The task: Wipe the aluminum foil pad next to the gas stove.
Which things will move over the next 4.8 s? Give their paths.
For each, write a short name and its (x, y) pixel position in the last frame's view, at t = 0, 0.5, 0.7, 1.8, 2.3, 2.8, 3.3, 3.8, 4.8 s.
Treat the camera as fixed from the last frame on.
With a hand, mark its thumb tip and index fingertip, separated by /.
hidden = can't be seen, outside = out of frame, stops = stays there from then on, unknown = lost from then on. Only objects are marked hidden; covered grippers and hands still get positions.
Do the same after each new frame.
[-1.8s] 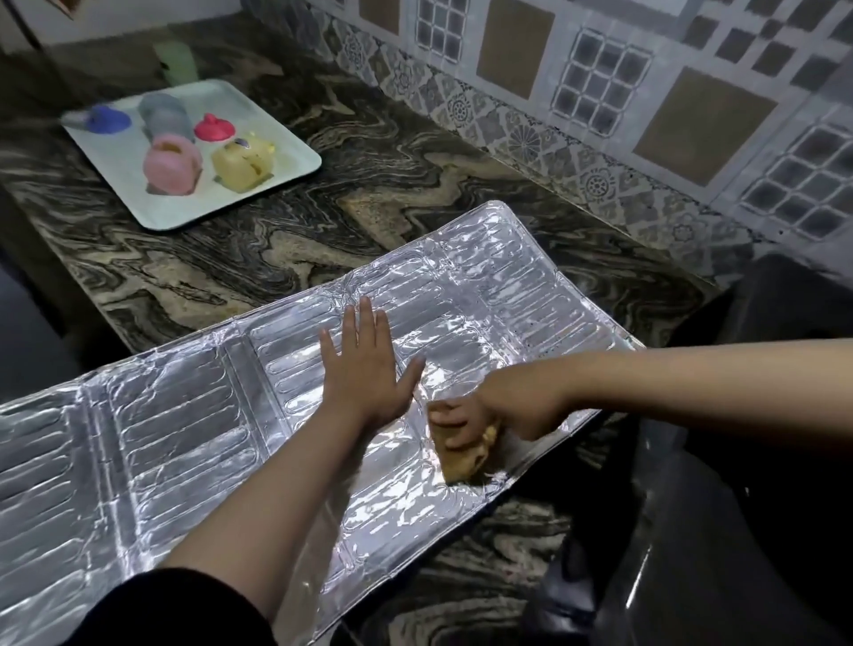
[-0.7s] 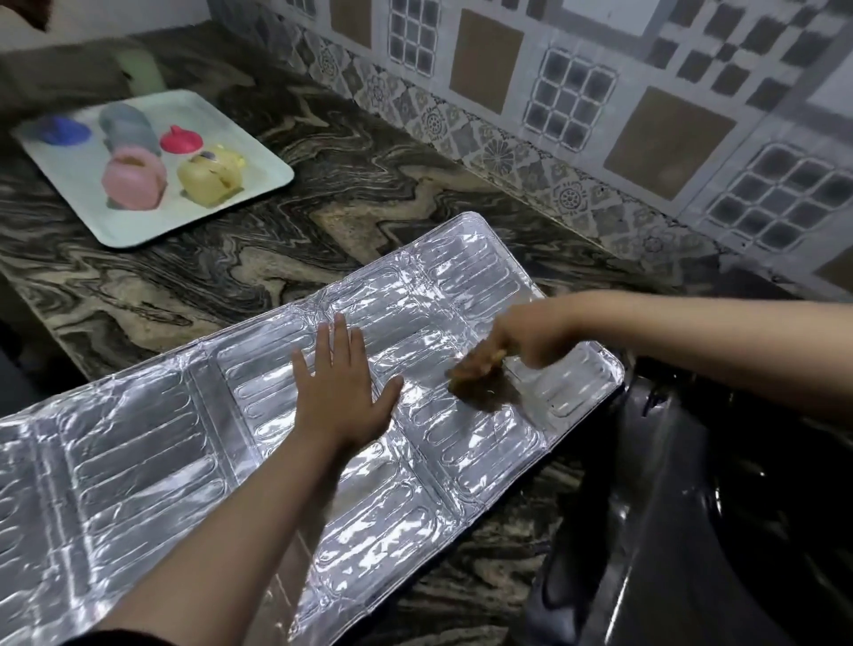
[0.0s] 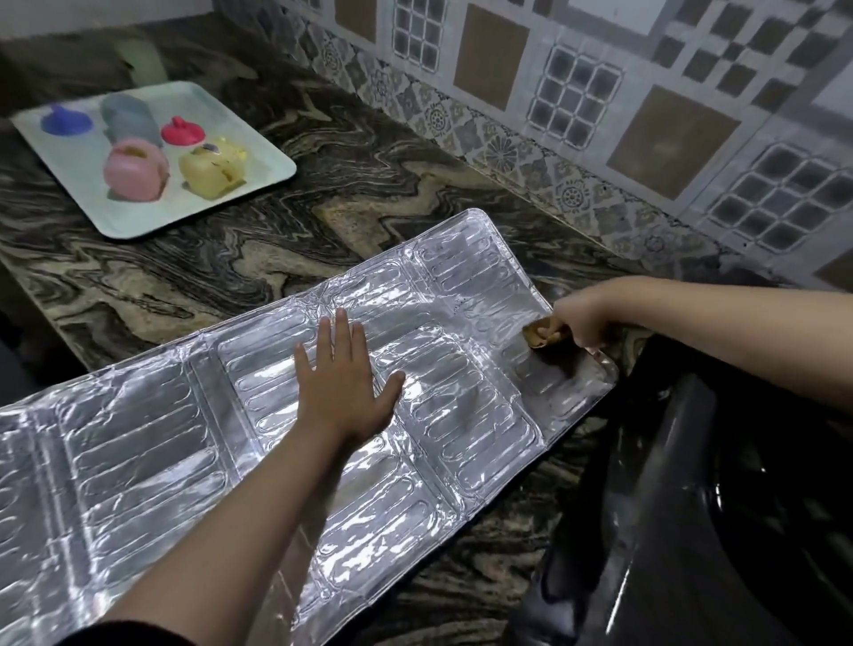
yellow-brown rag: (544, 334) (477, 452) (454, 381) (444, 351) (410, 266) (482, 348) (381, 260) (427, 272) (498, 296)
right hand: (585, 338)/(564, 347) (475, 452)/(469, 454) (479, 372)/(450, 385) (475, 341)/(452, 354) (447, 290)/(405, 255) (528, 346)/(491, 355) (420, 265)/(386, 264) (457, 271)/(418, 266) (536, 298)/(499, 286)

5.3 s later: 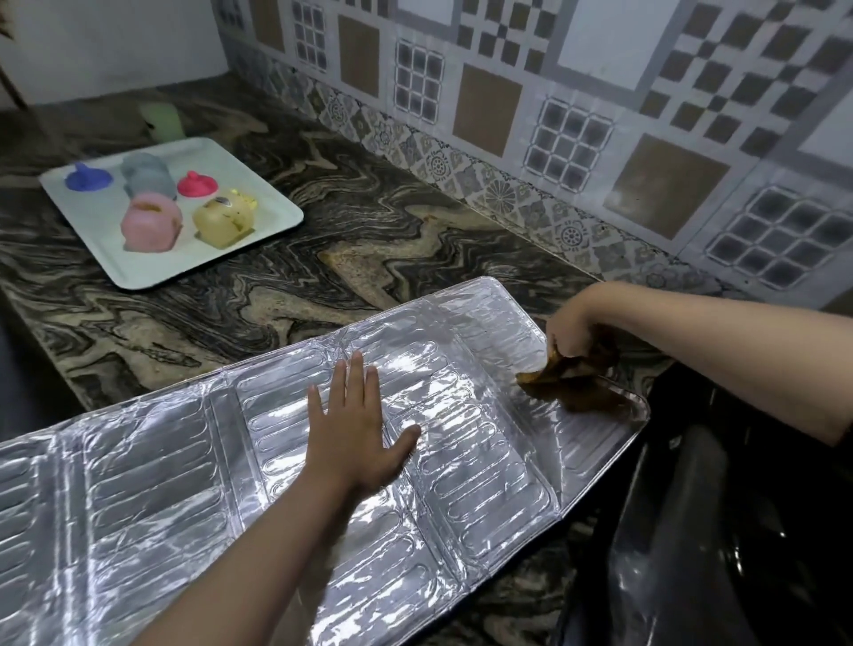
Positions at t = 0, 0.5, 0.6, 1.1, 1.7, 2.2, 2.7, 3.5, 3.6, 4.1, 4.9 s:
yellow-brown rag: (560, 374) (441, 310) (444, 311) (501, 387) (445, 311) (458, 367) (509, 416) (433, 366) (433, 365) (494, 339) (457, 370)
left hand: (418, 424)/(371, 361) (416, 416)/(367, 357) (416, 418)/(367, 359) (416, 418)/(367, 358) (417, 418)/(368, 359) (416, 418)/(367, 358) (420, 419)/(370, 358) (417, 419)/(368, 359) (417, 419)/(368, 359) (418, 415)/(368, 356) (423, 395)/(368, 347)
right hand: (575, 358)/(570, 367) (474, 326)/(441, 302) (481, 328)/(442, 301) (544, 403)/(544, 399) (473, 307)/(456, 314) (495, 377)/(451, 356) (539, 386)/(502, 412) (472, 371)/(419, 360) (473, 369)/(420, 359) (530, 342)/(488, 341) (483, 387)/(459, 372)

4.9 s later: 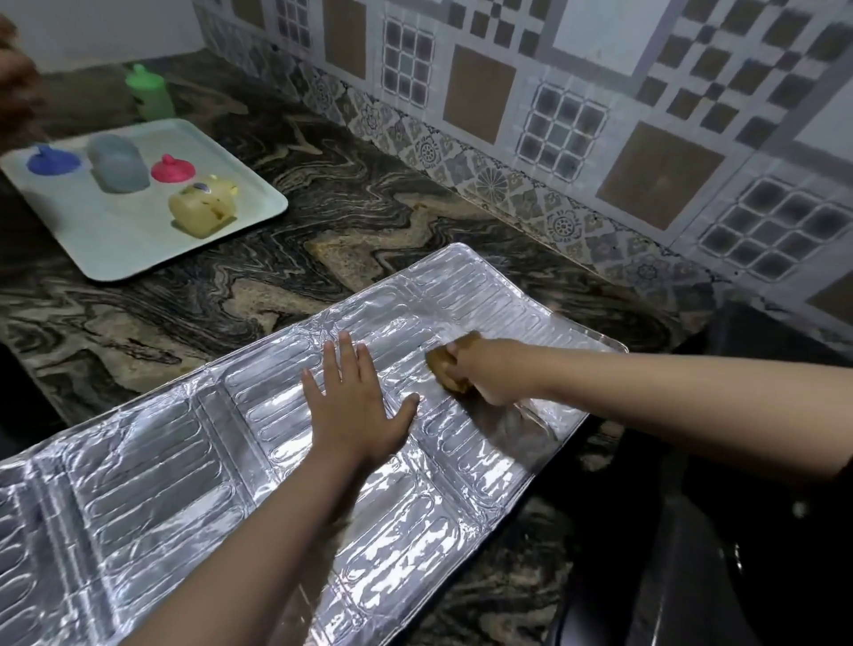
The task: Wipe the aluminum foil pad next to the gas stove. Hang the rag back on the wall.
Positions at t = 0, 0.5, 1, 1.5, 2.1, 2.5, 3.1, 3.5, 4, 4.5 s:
yellow-brown rag: (449, 364) (489, 302) (524, 316) (553, 390) outside hidden hidden hidden outside outside
left hand: (415, 391)/(357, 341) (424, 372)/(368, 328) (424, 328)/(384, 325) (484, 357)/(481, 373) (733, 458)/(735, 480) outside unknown
right hand: (476, 381)/(452, 366) (503, 302)/(500, 297) (545, 301)/(536, 306) (560, 361)/(531, 341) outside/(737, 479) outside unknown

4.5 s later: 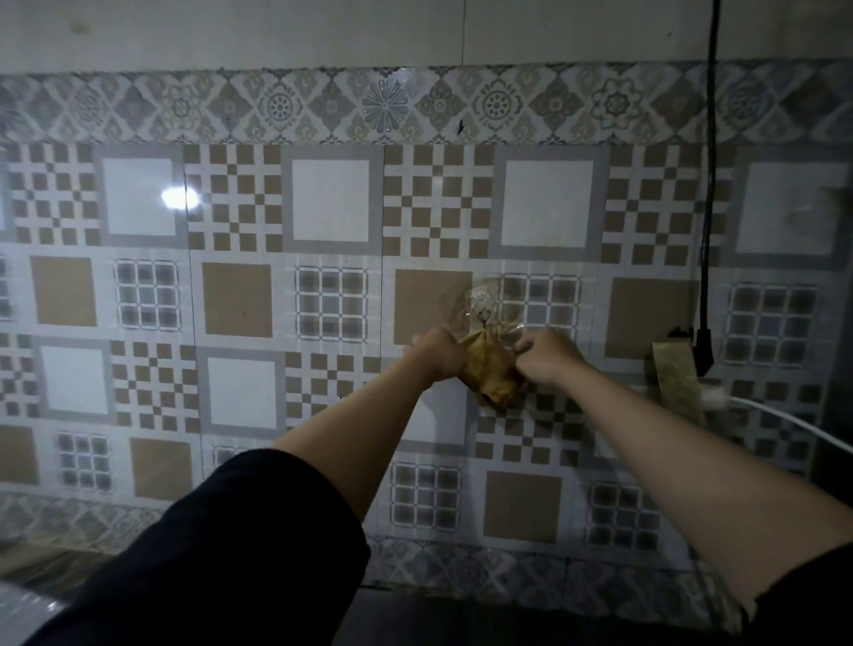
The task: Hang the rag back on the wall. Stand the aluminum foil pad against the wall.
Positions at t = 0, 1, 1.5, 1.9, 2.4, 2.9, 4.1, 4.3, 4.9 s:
folding aluminum foil pad: (24, 613) (24, 613) (24, 613) (24, 613) outside outside (76, 464) (225, 436) (361, 490)
left hand: (470, 359)/(461, 364) (193, 468)/(190, 444) outside unknown
right hand: (519, 361)/(511, 357) (310, 448)/(315, 416) outside outside outside outside outside (168, 346)/(147, 323) (362, 415)/(354, 403)

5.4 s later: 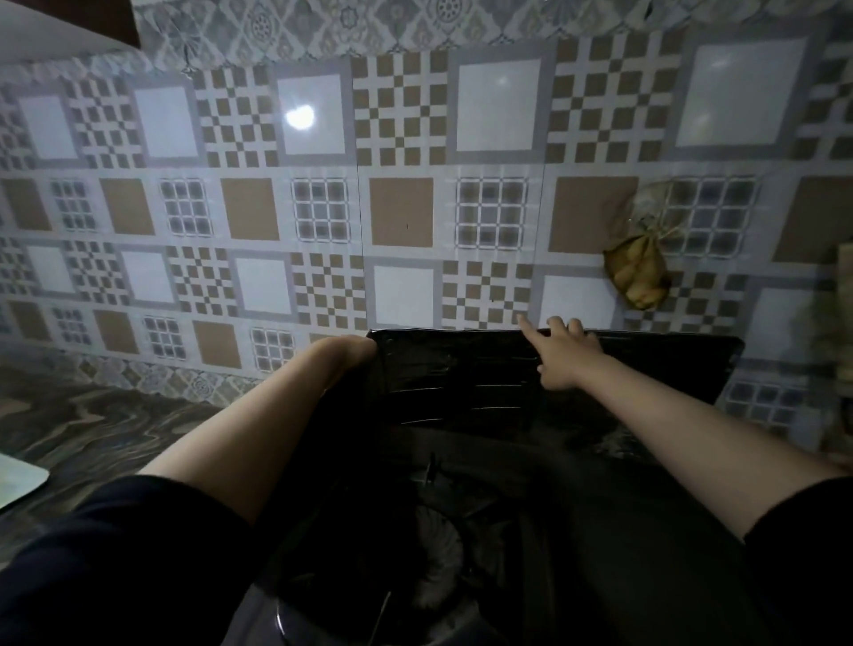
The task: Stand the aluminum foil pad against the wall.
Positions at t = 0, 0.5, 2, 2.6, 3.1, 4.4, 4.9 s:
left hand: (370, 360)/(375, 383) (335, 401)/(333, 414) (387, 340)/(381, 372) (290, 405)/(304, 410) (275, 419)/(304, 425) (440, 353)/(413, 311) (460, 341)/(461, 345)
right hand: (543, 371)/(521, 313) (584, 349)/(582, 332) (549, 351)/(557, 318) (381, 358)/(354, 329) (377, 337)/(365, 347) (556, 350)/(544, 337) (581, 351)/(580, 354)

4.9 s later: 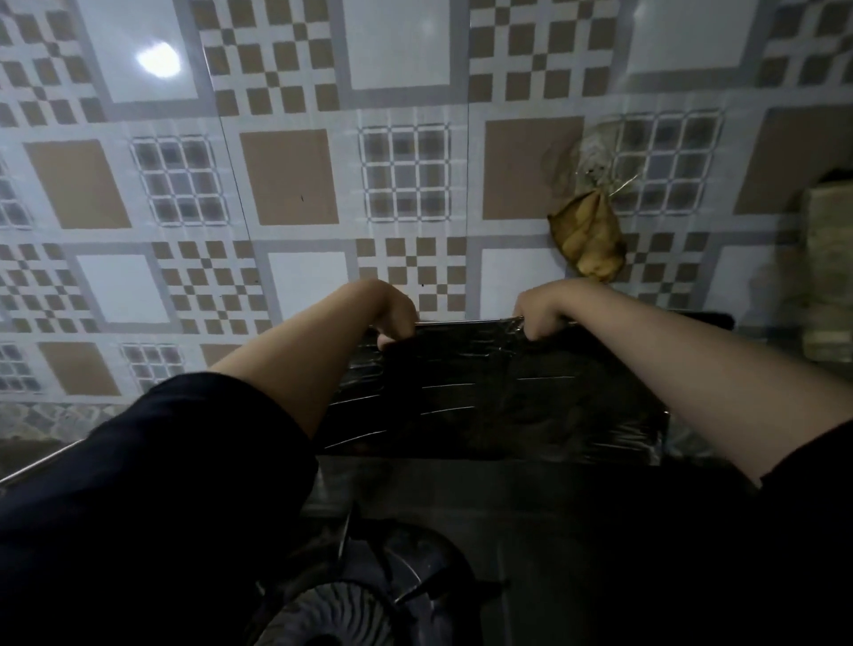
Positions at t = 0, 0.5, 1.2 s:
left hand: (384, 342)/(387, 344) (393, 339)/(390, 343) (411, 334)/(409, 329)
right hand: (531, 338)/(529, 340) (587, 332)/(589, 333) (622, 331)/(618, 320)

